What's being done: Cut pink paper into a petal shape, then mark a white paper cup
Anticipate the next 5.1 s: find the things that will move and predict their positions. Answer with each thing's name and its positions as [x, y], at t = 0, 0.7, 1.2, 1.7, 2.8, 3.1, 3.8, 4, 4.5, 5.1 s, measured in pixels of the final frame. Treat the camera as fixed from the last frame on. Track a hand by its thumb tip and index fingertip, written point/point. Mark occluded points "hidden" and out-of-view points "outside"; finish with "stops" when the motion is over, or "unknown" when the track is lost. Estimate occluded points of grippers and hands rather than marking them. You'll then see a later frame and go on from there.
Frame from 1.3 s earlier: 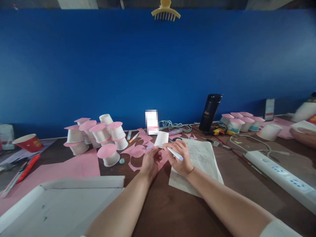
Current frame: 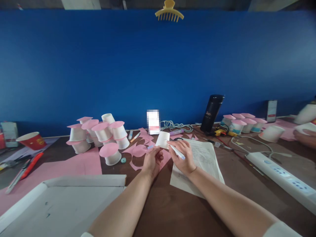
right hand: [170, 147]/[167, 144] [169, 148]/[165, 144] [173, 144]/[170, 139] [170, 148]/[166, 142] stops

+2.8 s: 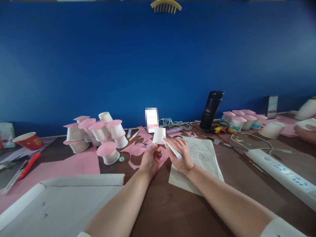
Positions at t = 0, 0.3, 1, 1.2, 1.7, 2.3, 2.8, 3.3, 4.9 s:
white and lavender marker pen: [174, 150] [174, 150] [174, 150] [174, 150] [174, 150] [173, 150] [174, 150] [174, 150] [183, 141]
left hand: [158, 144]/[157, 144] [158, 144]/[157, 143] [157, 144]/[157, 143] [158, 144]/[157, 144] [158, 144]/[157, 144] [157, 145]/[157, 144] [158, 145]/[158, 144] [157, 145]/[158, 144] [164, 146]/[162, 149]
right hand: [167, 146]/[162, 140] [167, 146]/[163, 140] [168, 146]/[163, 141] [168, 146]/[163, 140] [167, 146]/[163, 140] [167, 147]/[163, 142] [167, 147]/[162, 141] [168, 146]/[163, 140] [178, 137]/[178, 132]

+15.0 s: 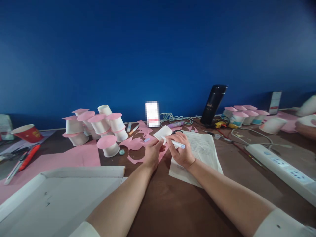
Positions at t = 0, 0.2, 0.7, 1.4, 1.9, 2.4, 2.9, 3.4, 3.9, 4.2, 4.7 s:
left hand: [164, 139]/[165, 141] [164, 139]/[165, 141] [163, 139]/[164, 141] [164, 139]/[164, 141] [165, 140]/[165, 141] [164, 140]/[163, 142] [161, 139]/[161, 141] [162, 139]/[161, 142] [160, 139]/[159, 142] stops

